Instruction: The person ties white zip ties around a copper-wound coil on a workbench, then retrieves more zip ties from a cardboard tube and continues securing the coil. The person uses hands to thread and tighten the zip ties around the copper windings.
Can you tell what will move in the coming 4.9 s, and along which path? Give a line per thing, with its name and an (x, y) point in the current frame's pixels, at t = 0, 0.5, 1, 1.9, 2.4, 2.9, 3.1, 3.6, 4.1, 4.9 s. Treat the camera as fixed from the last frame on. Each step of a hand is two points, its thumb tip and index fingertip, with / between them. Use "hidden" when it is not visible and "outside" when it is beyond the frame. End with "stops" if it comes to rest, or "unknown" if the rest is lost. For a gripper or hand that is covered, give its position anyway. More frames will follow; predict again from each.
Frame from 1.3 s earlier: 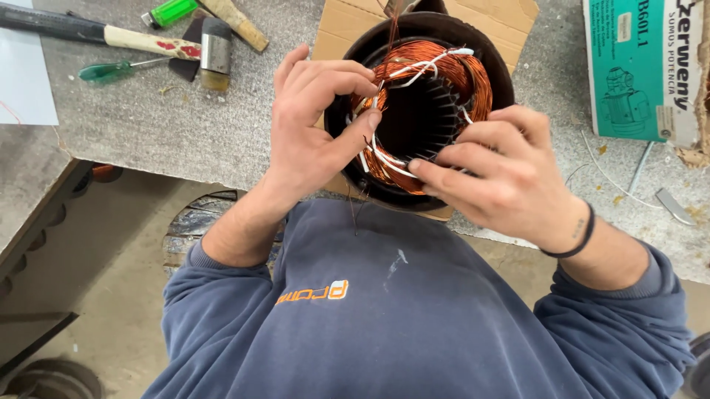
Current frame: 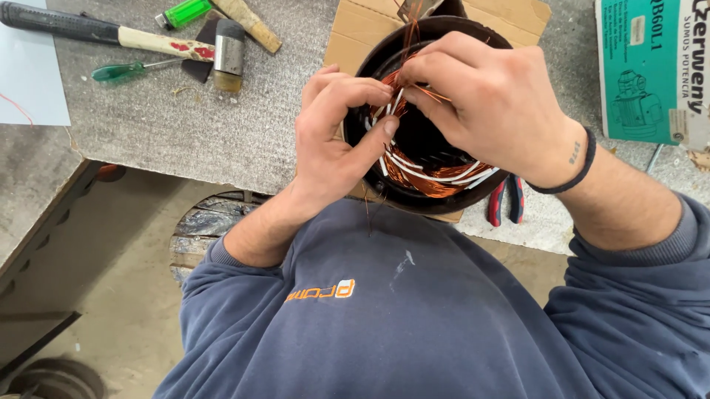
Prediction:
left hand: (391, 122)/(385, 102) (394, 117)/(383, 98) (390, 121)/(381, 91) (397, 118)/(383, 105) (391, 107)/(379, 103) (391, 104)/(379, 103) (392, 102)/(380, 102) (391, 105)/(384, 101) (385, 112)/(383, 96) (382, 127)/(378, 107)
right hand: (411, 92)/(406, 77) (412, 95)/(411, 87) (422, 100)/(406, 87) (418, 95)/(413, 82) (487, 91)/(484, 84) (471, 79)/(472, 78) (469, 80)/(472, 79) (553, 180)/(581, 171) (464, 209)/(477, 188) (436, 207)/(437, 187)

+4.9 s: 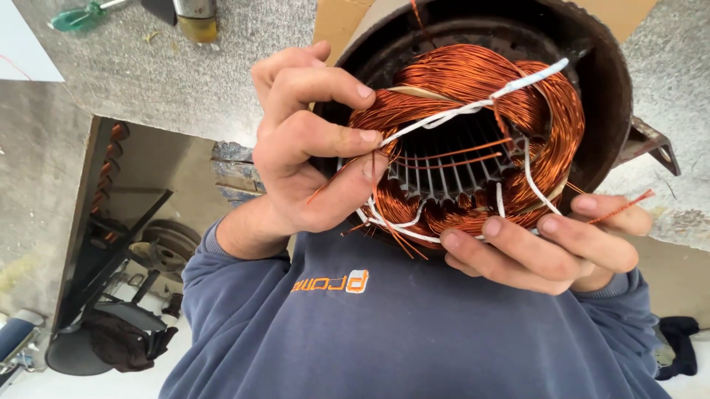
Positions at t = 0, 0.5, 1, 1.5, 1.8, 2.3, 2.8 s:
white-sleeved copper lead wires: (397, 135) (394, 129) (397, 124) (391, 158) (405, 151) (386, 165) (384, 167)
left hand: (378, 156)/(368, 140) (371, 157)/(363, 141) (378, 150)/(369, 136) (389, 151)/(383, 143) (388, 153)/(385, 143) (393, 156)/(370, 113) (391, 176)/(377, 120)
right hand: (443, 255)/(443, 243) (470, 233)/(446, 240) (466, 241)/(459, 239) (471, 198)/(400, 170) (458, 188)/(453, 184) (399, 195)/(370, 192) (407, 192)/(373, 196)

